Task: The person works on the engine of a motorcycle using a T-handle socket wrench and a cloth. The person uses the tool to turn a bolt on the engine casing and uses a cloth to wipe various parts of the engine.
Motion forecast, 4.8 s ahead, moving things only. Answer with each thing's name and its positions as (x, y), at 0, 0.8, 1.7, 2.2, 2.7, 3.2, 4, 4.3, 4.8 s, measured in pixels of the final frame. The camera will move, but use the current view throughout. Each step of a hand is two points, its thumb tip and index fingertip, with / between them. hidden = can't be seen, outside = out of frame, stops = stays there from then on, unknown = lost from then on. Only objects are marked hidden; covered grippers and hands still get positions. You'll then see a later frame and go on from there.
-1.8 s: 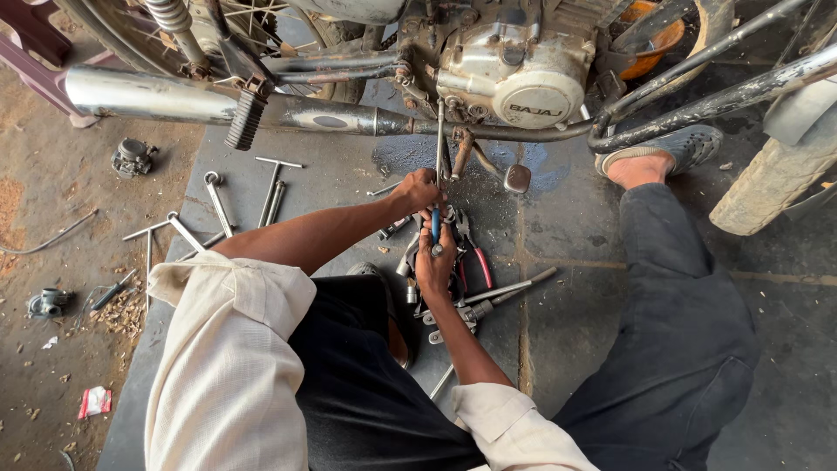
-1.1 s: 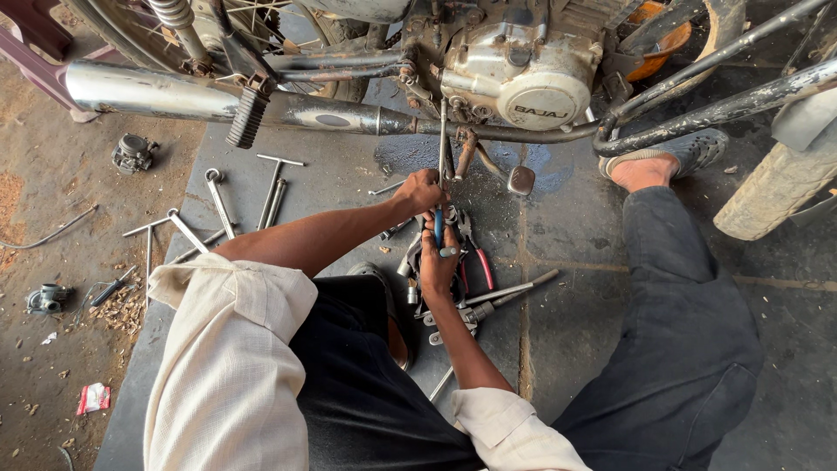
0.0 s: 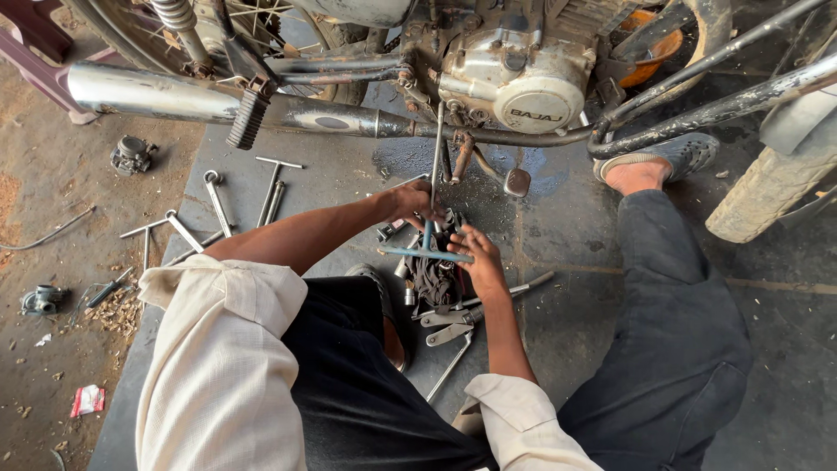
left hand: (439, 217)/(444, 204) (444, 219)/(450, 201) (441, 221)/(441, 196) (435, 223)/(446, 200) (441, 223)/(429, 212) (442, 220)/(436, 193) (436, 218)/(433, 199) (436, 216)/(442, 194) (439, 215)/(432, 202)
right hand: (470, 235)/(462, 229) (482, 225)/(475, 219) (486, 231)/(496, 220) (483, 225)/(487, 213) (488, 224)/(487, 214) (489, 219)/(487, 210) (484, 221)/(483, 212) (478, 221)/(478, 212) (448, 225)/(446, 218)

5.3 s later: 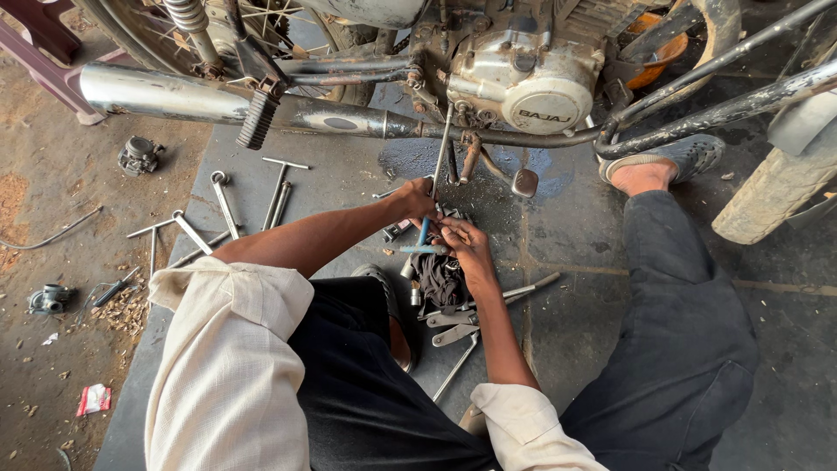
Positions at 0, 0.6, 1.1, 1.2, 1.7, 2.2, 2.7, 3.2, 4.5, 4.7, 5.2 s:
left hand: (438, 212)/(435, 202) (432, 203)/(438, 191) (436, 206)/(439, 194) (440, 203)/(434, 192) (440, 201)/(434, 192) (445, 192)/(442, 186) (443, 193)/(440, 187) (442, 194)/(436, 178) (443, 180)/(438, 169) (445, 188)/(437, 169) (441, 183)/(437, 135)
right hand: (442, 227)/(440, 222) (447, 244)/(445, 235) (429, 249)/(419, 253) (440, 250)/(427, 262) (410, 254)/(438, 244) (433, 266)/(438, 274) (434, 248)/(421, 272) (433, 264)/(434, 265) (426, 232)/(414, 239) (453, 219)/(429, 216) (437, 228)/(426, 224)

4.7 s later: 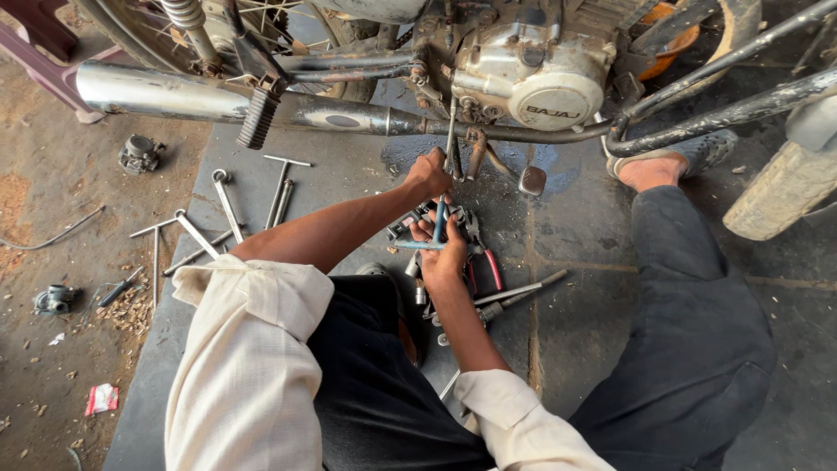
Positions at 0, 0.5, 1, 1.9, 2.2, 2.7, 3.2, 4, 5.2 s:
left hand: (448, 185)/(439, 166) (444, 181)/(439, 131) (444, 180)/(441, 133) (447, 176)/(445, 130) (438, 174)/(440, 130) (434, 178)/(441, 133) (414, 278)/(455, 236) (446, 254)/(440, 241) (438, 257)/(461, 202)
right hand: (456, 217)/(432, 215) (441, 227)/(429, 223) (436, 220)/(427, 218) (431, 232)/(437, 225) (430, 236)/(438, 224) (414, 236)/(440, 222) (410, 240)/(432, 233) (422, 234)/(434, 223) (415, 223)/(432, 207)

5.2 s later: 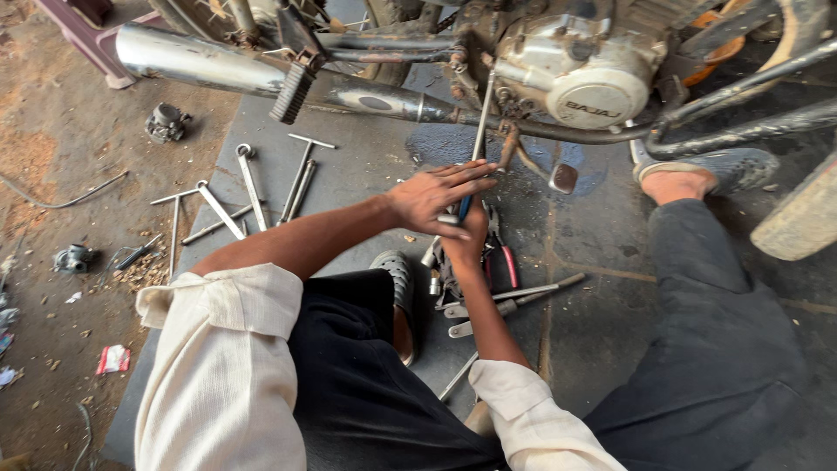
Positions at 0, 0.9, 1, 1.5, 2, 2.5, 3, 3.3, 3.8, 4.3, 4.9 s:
blue T-handle socket wrench: (473, 161) (446, 158) (440, 158) (425, 167) (438, 132) (462, 134) (457, 85) (452, 83) (461, 65) (540, 135) (582, 219)
dark cloth rag: (451, 279) (451, 279) (451, 279) (451, 279) hidden hidden hidden hidden hidden (472, 256) (389, 206)
left hand: (465, 241)/(494, 187) (492, 14)/(483, 25) (490, 14)/(486, 27) (492, 16)/(477, 18) (476, 53)/(473, 52) (477, 61)/(472, 50) (486, 55)/(479, 50) (487, 60)/(483, 58) (482, 109)/(482, 88) (470, 264)/(462, 237) (387, 217)/(356, 209)
right hand: (442, 206)/(459, 190) (476, 216)/(478, 207) (474, 216)/(478, 207) (455, 230)/(458, 223) (448, 219)/(454, 224) (450, 231)/(466, 219) (446, 227)/(457, 218) (448, 220)/(455, 215) (467, 222)/(470, 220) (524, 231)/(521, 229) (559, 269)/(559, 274)

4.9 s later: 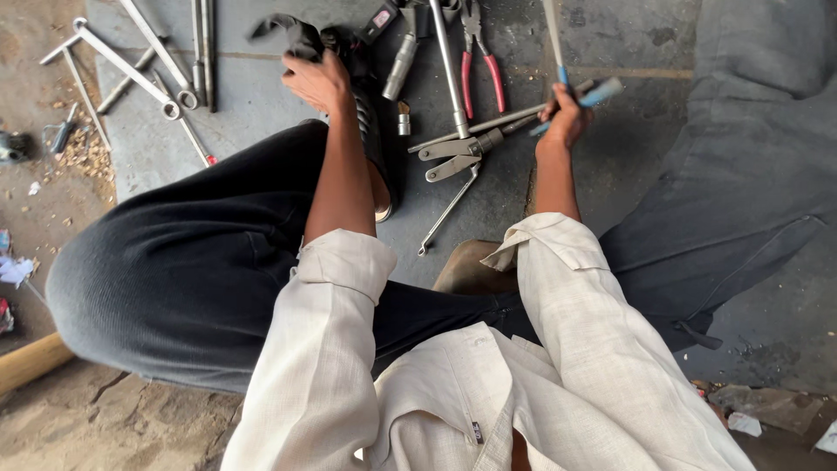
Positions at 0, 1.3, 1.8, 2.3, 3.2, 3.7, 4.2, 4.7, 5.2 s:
blue T-handle socket wrench: (557, 52) (559, 14) (559, 14) (559, 14) (559, 14) (659, 132) (654, 129) (654, 130) hidden
dark cloth rag: (303, 42) (305, 42) (305, 42) (326, 35) (624, 87) (523, 147) (510, 169) stops
large silver T-handle wrench: (454, 89) (462, 95) (477, 76) (487, 72) (479, 74) stops
left hand: (319, 49)/(273, 47) (426, 50)/(428, 9) unknown
right hand: (558, 83)/(558, 89) (501, 127)/(510, 138) (559, 91)/(571, 88) (572, 76)/(599, 64) (605, 67)/(596, 59) (588, 68)/(607, 62) (629, 103)/(643, 94) (578, 46)/(577, 29) (610, 93)/(641, 3)

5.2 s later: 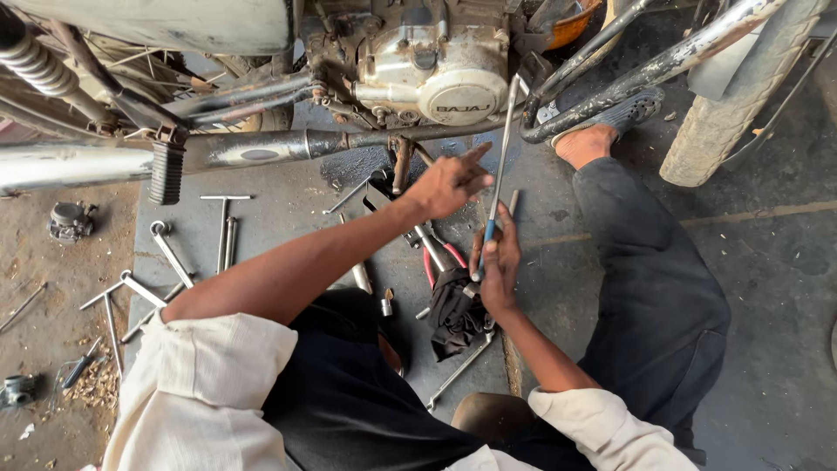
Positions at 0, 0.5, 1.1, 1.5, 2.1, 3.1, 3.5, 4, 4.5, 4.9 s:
blue T-handle socket wrench: (497, 192) (543, 166) (513, 146) (501, 143) (537, 137) (570, 145) (580, 147) (570, 148) (563, 143) (567, 151)
left hand: (491, 179)/(491, 147) (499, 195)/(518, 130) (487, 258)/(511, 184) (546, 237)/(552, 212) (559, 245)/(562, 228) (525, 277)/(564, 216) (547, 264)/(571, 207) (540, 254)/(565, 241) (553, 256)/(561, 237) (560, 266)/(552, 241)
right hand: (491, 241)/(498, 202) (501, 206)/(519, 169) (518, 185)/(509, 179) (531, 205)/(527, 181) (553, 219)/(534, 210) (510, 218)/(517, 215) (523, 198)/(520, 211) (509, 223)/(517, 200) (518, 215)/(517, 196) (522, 208)/(520, 188)

